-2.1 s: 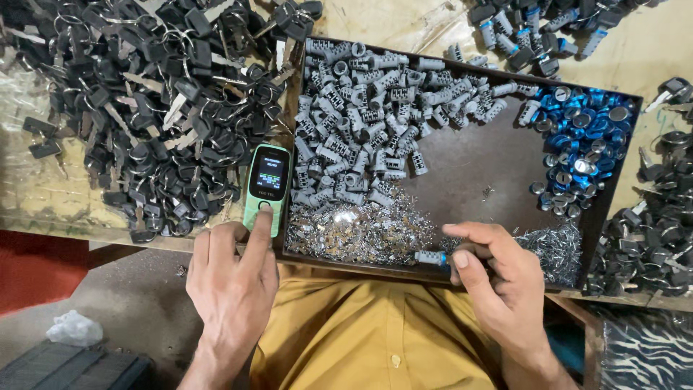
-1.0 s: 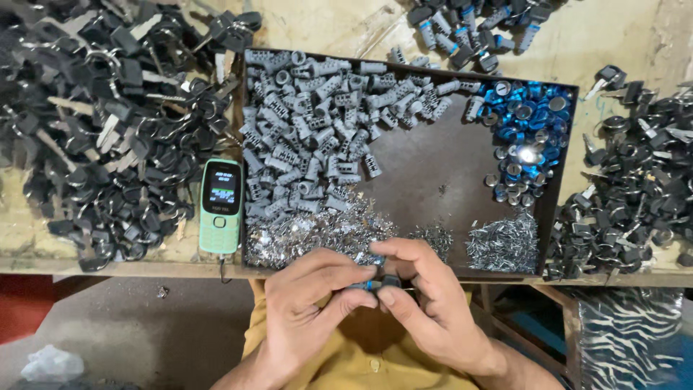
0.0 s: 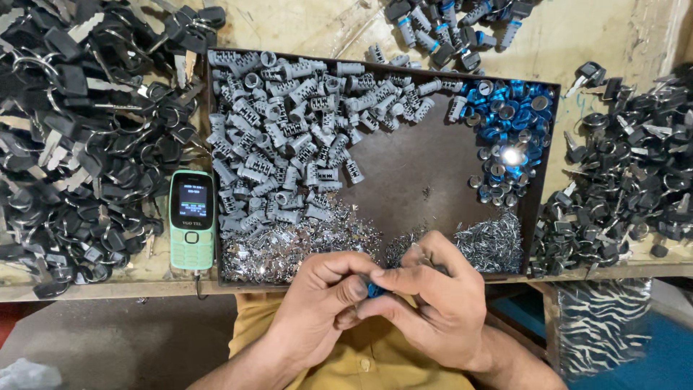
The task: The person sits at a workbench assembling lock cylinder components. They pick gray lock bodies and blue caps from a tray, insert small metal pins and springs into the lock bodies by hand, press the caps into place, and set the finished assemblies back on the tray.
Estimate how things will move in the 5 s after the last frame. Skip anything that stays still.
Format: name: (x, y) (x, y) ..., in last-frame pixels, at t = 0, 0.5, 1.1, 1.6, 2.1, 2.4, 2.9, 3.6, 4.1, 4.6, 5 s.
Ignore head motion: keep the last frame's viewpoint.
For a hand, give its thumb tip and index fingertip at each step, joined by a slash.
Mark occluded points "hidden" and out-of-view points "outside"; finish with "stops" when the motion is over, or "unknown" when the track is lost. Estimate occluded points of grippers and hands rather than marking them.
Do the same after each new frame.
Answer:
gray lock cylinder with blue cap: (370, 288) (362, 289) (354, 283) (364, 248) (400, 153) stops
pair of black-headed keys on a ring: (424, 266) (428, 279) (391, 289) (383, 247) (431, 134) stops
left hand: (359, 280)/(374, 277) (362, 290)/(376, 287) (350, 283)/(359, 275) (364, 305)/(342, 253) (201, 269)/(193, 248) (205, 270)/(205, 239) (307, 289)/(304, 270) (328, 296)/(330, 285) (353, 304)/(350, 301) (336, 293)/(331, 293) (366, 295)/(361, 295)
right hand: (360, 307)/(377, 272) (359, 317)/(374, 277) (390, 295)/(382, 261) (378, 257)/(366, 220) (363, 228)/(357, 207) (348, 260)/(341, 243) (338, 263)/(326, 254) (343, 294)/(340, 290) (361, 306)/(368, 298) (446, 231)/(444, 221) (432, 255)/(435, 249)

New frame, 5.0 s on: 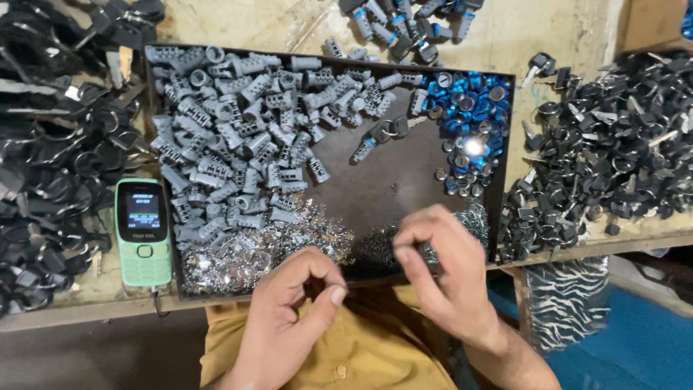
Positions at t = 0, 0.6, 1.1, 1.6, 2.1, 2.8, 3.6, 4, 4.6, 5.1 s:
left hand: (338, 296)/(333, 295) (361, 285)/(356, 287) (350, 316)/(339, 314) (387, 353)/(381, 349) (381, 377)/(373, 365) (343, 289)/(340, 291) (368, 271)/(366, 281) (355, 272)/(352, 278) (374, 280)/(369, 284) (365, 272)/(365, 277)
right hand: (401, 249)/(404, 243) (381, 285)/(381, 277) (356, 248)/(352, 219) (188, 322)/(171, 252) (223, 327)/(194, 263) (468, 250)/(471, 242) (406, 255)/(414, 248) (464, 245)/(464, 235) (458, 256)/(463, 246) (378, 284)/(387, 274)

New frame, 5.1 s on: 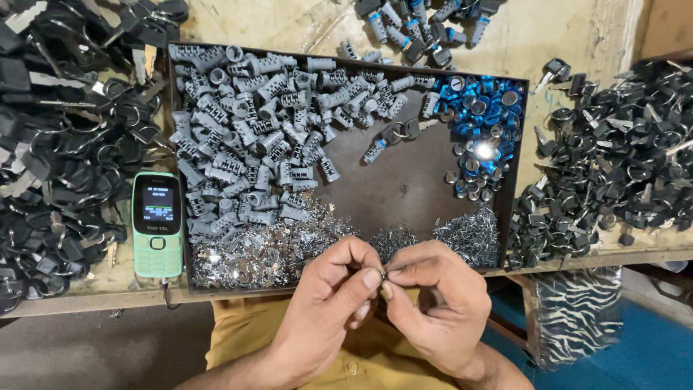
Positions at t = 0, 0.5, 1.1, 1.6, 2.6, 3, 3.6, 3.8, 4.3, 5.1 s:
gray slotted lock body: (329, 169) (329, 169) (330, 165) (377, 259) (360, 271) hidden hidden hidden (351, 273) (339, 254)
blue lock cap: hidden hidden hidden hidden hidden hidden (388, 256) (378, 267) (356, 270) (344, 252)
left hand: (374, 273)/(374, 278) (375, 282)/(371, 282) (339, 262)/(334, 267) (352, 271)/(346, 276) (348, 284)/(345, 268) (335, 278)/(329, 272) (363, 281)/(359, 275) (367, 284)/(361, 276) (359, 281)/(343, 249) (342, 256)/(347, 244)
right hand: (386, 286)/(396, 275) (385, 289)/(395, 280) (342, 179)/(338, 156) (388, 265)/(383, 240) (368, 277)/(377, 261) (417, 180)/(424, 159) (402, 258)/(395, 246) (388, 276)/(381, 251) (371, 302)/(365, 264) (426, 161)/(435, 124)

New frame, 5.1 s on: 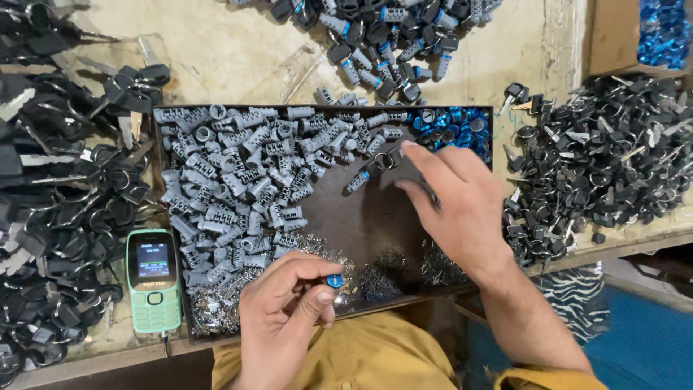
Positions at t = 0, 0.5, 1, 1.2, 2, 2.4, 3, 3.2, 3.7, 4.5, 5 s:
pair of black-headed keys on a ring: (388, 159) (370, 291) (366, 303) (364, 314) (350, 326) (351, 315) hidden hidden hidden hidden hidden
gray slotted lock body: (330, 284) (325, 280) (337, 301) (335, 315) (324, 331) (318, 322) hidden hidden hidden hidden hidden
blue lock cap: (335, 281) (336, 282) (346, 299) (345, 315) (333, 330) (333, 317) hidden hidden hidden hidden hidden
left hand: (333, 284)/(338, 272) (335, 286)/(337, 269) (339, 306)/(345, 284) (329, 316)/(333, 295) (324, 331)/(331, 322) (335, 337)/(312, 292) (294, 311)/(292, 298) (314, 307)/(311, 299) (333, 325)/(326, 325) (328, 317)/(317, 316) (359, 301)/(356, 304)
right hand: (404, 184)/(408, 151) (376, 294)/(372, 275) (374, 300)/(377, 267) (367, 304)/(370, 291) (351, 330)/(361, 320) (345, 311)/(343, 305) (351, 253)/(335, 246) (351, 274)/(347, 263) (361, 302)/(371, 283) (378, 229)/(388, 226) (380, 302)/(376, 296)

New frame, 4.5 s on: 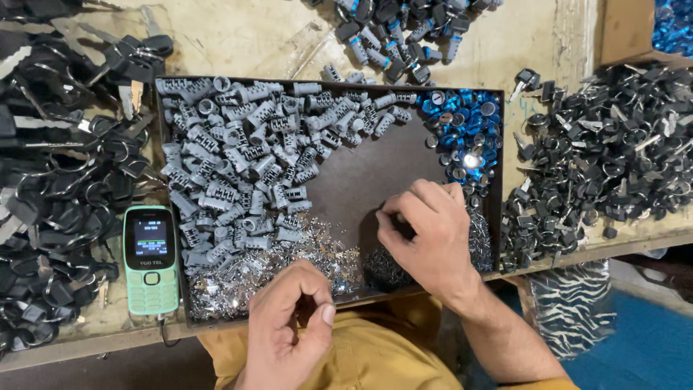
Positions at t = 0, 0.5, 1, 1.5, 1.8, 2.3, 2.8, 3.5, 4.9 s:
left hand: (331, 307)/(320, 305) (363, 291)/(360, 293) (370, 288)/(367, 292) (371, 295)/(368, 296) (373, 299)/(369, 299) (362, 288)/(355, 289) (338, 298)/(338, 293) (361, 290)/(356, 292) (354, 282)/(356, 289)
right hand: (383, 219)/(394, 216) (385, 292)/(381, 286) (389, 285)/(388, 285) (395, 292)/(390, 285) (395, 293)/(391, 287) (453, 251)/(453, 229) (481, 259)/(473, 241) (368, 298)/(377, 289) (368, 290)/(379, 283)

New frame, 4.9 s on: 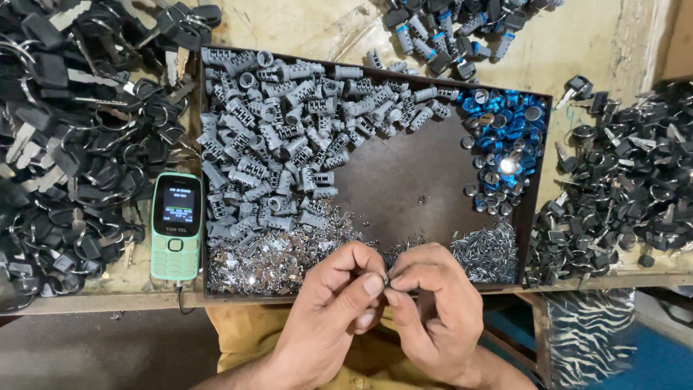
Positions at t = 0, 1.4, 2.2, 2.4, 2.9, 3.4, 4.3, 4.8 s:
gray slotted lock body: hidden hidden (380, 242) (381, 260) (385, 288) (376, 293) hidden hidden
left hand: (375, 277)/(376, 284) (369, 277)/(365, 282) (354, 270)/(348, 275) (362, 278)/(356, 282) (369, 288)/(358, 292) (369, 295)/(351, 292) (345, 292)/(345, 284) (385, 303)/(379, 293)
right hand: (388, 287)/(402, 281) (407, 249)/(417, 233) (386, 246)/(385, 222) (388, 272)/(391, 248) (397, 279)/(380, 269) (392, 290)/(377, 277) (473, 156)/(475, 141) (401, 293)/(393, 270)

